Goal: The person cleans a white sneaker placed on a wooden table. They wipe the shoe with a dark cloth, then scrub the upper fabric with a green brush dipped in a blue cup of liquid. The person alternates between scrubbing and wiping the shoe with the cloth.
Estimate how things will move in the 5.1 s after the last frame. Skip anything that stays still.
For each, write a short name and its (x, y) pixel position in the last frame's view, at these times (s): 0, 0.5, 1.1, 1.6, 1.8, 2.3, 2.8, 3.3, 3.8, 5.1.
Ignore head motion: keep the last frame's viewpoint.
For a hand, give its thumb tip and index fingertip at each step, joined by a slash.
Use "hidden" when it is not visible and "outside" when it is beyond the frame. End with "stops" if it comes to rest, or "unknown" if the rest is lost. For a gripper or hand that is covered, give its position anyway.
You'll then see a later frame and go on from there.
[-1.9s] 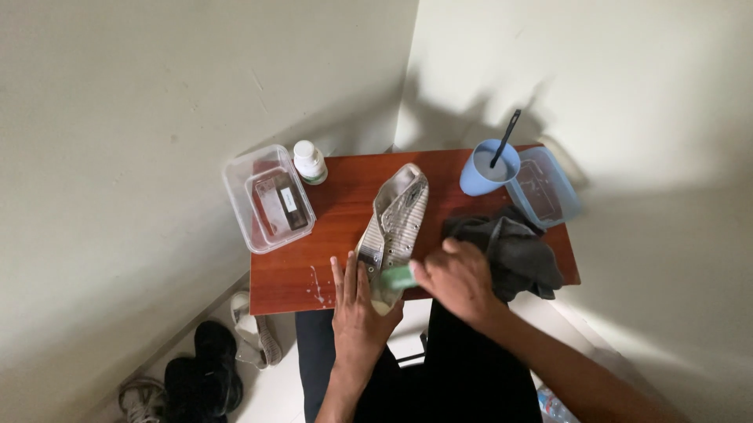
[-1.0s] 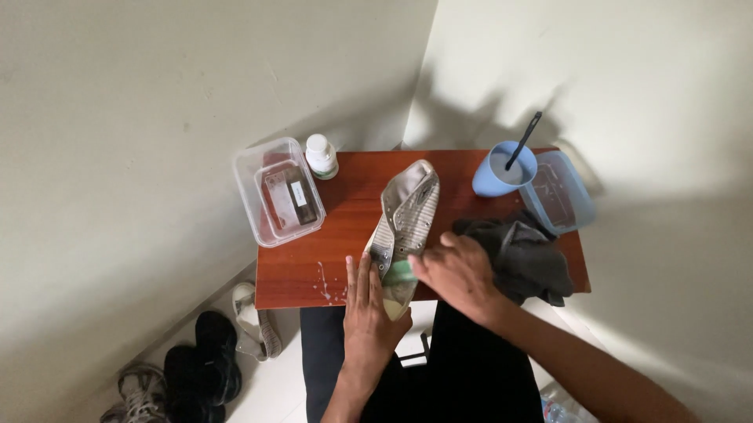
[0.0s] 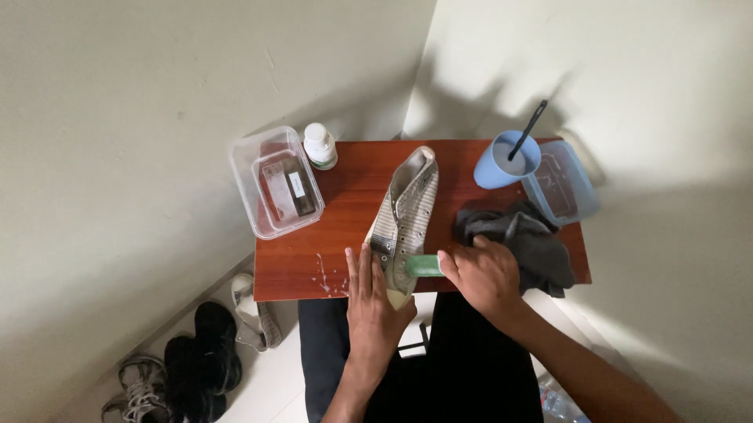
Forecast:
green scrubbing brush: (439, 266) (431, 267) (426, 276) (436, 268) (436, 268) (437, 269) (438, 269) (427, 258) (427, 262) (441, 258)
right hand: (444, 252)/(459, 260) (437, 251)/(459, 266) (433, 262)/(450, 276) (442, 256)/(461, 274) (442, 256)/(461, 274) (443, 257)/(461, 275) (443, 256)/(461, 274) (431, 243)/(458, 263) (432, 247)/(453, 261) (447, 244)/(470, 259)

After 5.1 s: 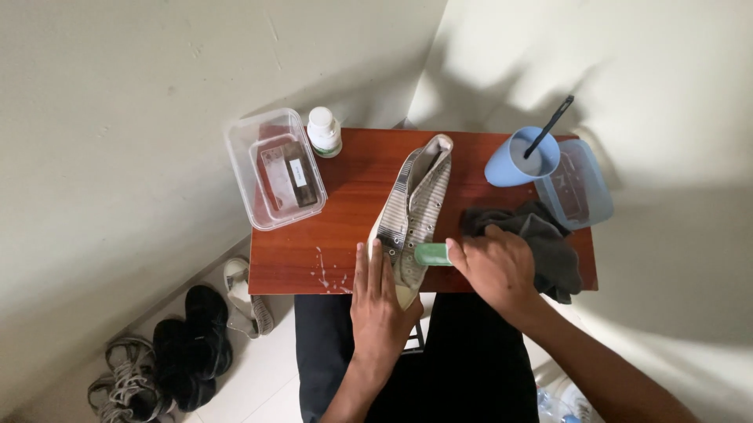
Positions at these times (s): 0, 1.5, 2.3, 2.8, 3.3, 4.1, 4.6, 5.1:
white striped canvas sneaker: (409, 219) (419, 215) (415, 213) (419, 220) (420, 219) (425, 219) (425, 218) (419, 213)
green scrubbing brush: (448, 254) (430, 270) (457, 247) (432, 259) (454, 265) (428, 275) (431, 271) (430, 268)
right hand: (455, 239)/(478, 256) (433, 255)/(453, 271) (463, 230)/(484, 246) (433, 244)/(458, 261) (449, 253)/(483, 275) (421, 262)/(449, 277) (427, 262)/(462, 283) (428, 256)/(461, 280)

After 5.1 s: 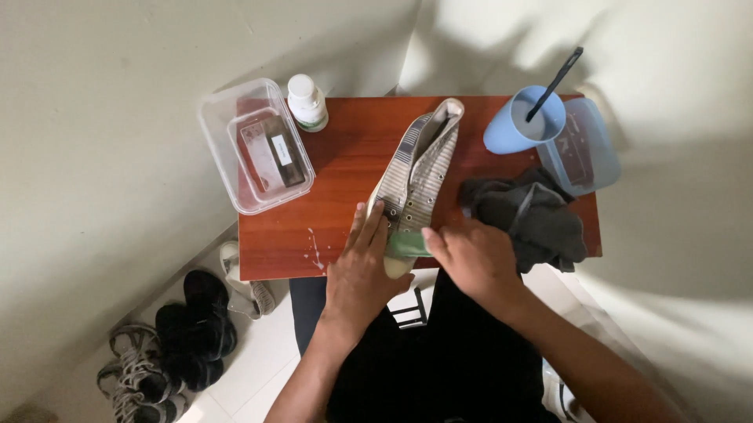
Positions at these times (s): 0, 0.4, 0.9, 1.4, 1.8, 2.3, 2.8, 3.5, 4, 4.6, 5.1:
white striped canvas sneaker: (412, 187) (391, 193) (398, 191) (398, 191) (398, 191) (400, 188) (403, 189) (401, 190) stops
green scrubbing brush: (424, 244) (519, 220) (588, 161) stops
dark grey cloth: (527, 220) (527, 220) (541, 217) (532, 212) (500, 235) (454, 233) (453, 235) (459, 236) (463, 239) (478, 244) (470, 239)
left hand: (408, 278)/(385, 216) (460, 252)/(444, 214) (512, 209)/(502, 188) (522, 230)/(523, 219) (457, 273)/(458, 263) (405, 289)/(383, 237) (398, 290)/(381, 234) (401, 292)/(394, 247) (401, 290)/(405, 261) (396, 291)/(393, 246) (403, 285)/(379, 245)
right hand: (421, 232)/(456, 255) (518, 221)/(519, 222) (583, 177)/(587, 166) (550, 219)/(560, 185) (481, 241)/(480, 221) (387, 286)/(388, 236) (385, 276)/(393, 247) (411, 265)/(404, 250) (428, 267)/(417, 265) (434, 278)/(423, 262) (421, 274)/(403, 255)

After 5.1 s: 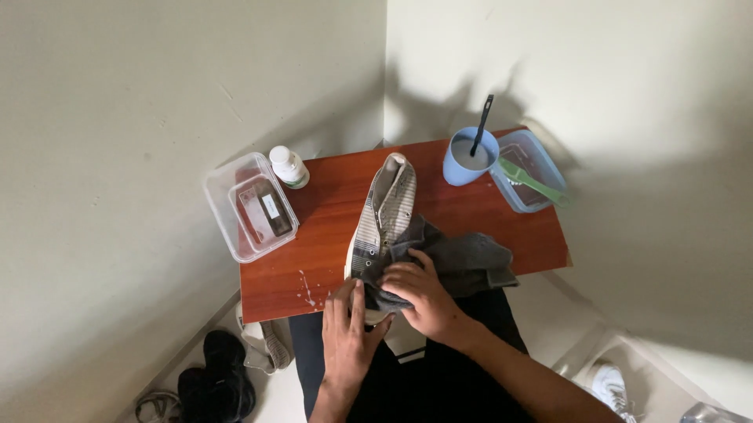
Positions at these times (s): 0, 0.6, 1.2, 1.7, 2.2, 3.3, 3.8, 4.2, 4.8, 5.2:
green scrubbing brush: (531, 181) (531, 181) (531, 181) (531, 181) (518, 192) (491, 170) (493, 163) (492, 164) (494, 166) (497, 167)
dark grey cloth: (440, 266) (436, 276) (465, 255) (477, 244) (492, 251) stops
left hand: (390, 316)/(360, 280) (381, 323)/(360, 277) (457, 290)/(444, 259) (492, 292)/(499, 240) (513, 245)/(497, 210) (473, 209)/(467, 178) (476, 210)/(465, 175) (476, 215)/(466, 175) stops
right hand: (403, 304)/(382, 287) (401, 313)/(391, 301) (464, 271)/(464, 258) (503, 262)/(501, 227) (520, 202)/(522, 184) (492, 174)/(491, 169) (522, 170)/(515, 168) (516, 169)/(512, 169) (523, 177)/(520, 184) (520, 185)/(518, 188)

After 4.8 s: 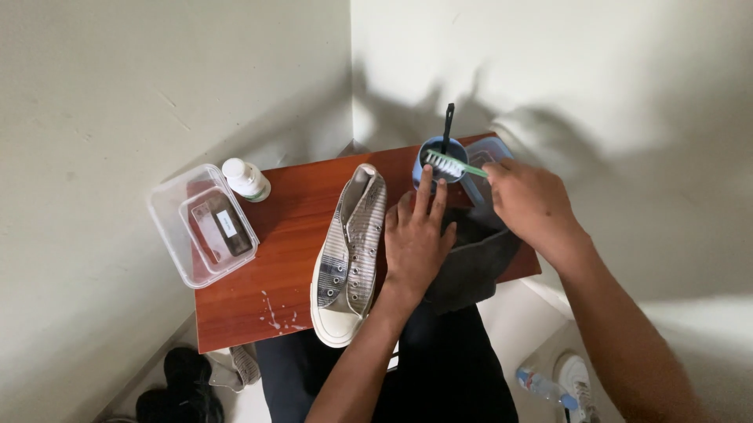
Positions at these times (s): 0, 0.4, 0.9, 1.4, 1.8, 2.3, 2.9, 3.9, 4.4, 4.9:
green scrubbing brush: (467, 168) (471, 169) (470, 167) (467, 168) (468, 169) (469, 168) (475, 169) (385, 256) (370, 267) (379, 247)
left hand: (452, 223)/(444, 180) (449, 223)/(443, 180) (449, 222)/(443, 180) (450, 223)/(443, 179) (450, 224)/(445, 180) (451, 226)/(445, 180) (454, 225)/(445, 180) (348, 291)/(314, 262) (364, 298)/(324, 262) (364, 302)/(326, 264)
right hand: (497, 179)/(495, 186) (494, 188)/(493, 190) (492, 194)/(489, 180) (483, 192)/(482, 182) (483, 191)/(482, 180) (478, 191)/(480, 179) (481, 186)/(481, 190) (416, 260)/(386, 243) (366, 257)/(392, 255) (377, 229)/(403, 236)

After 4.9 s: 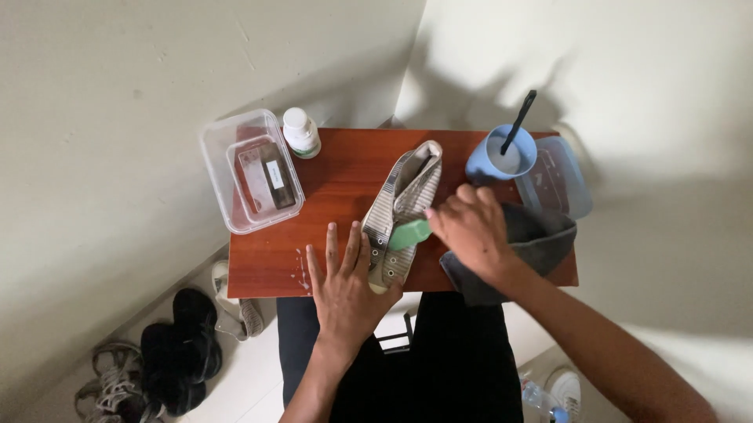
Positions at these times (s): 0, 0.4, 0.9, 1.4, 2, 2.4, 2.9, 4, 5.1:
green scrubbing brush: (428, 227) (422, 234) (432, 234) (435, 220) (441, 221) (428, 217) (446, 209) (418, 234) (429, 241)
left hand: (398, 279)/(367, 235) (399, 277)/(367, 233) (395, 275)/(364, 234) (398, 278)/(365, 236) (403, 276)/(365, 235) (406, 277)/(365, 233) (397, 282)/(359, 231) (374, 295)/(359, 232) (376, 286)/(358, 229)
right hand: (426, 209)/(449, 221) (412, 216)/(433, 227) (433, 215)/(456, 231) (436, 199)/(458, 212) (443, 199)/(464, 216) (431, 199)/(449, 215) (453, 187)/(468, 202) (416, 216)/(439, 237) (431, 226)/(458, 247)

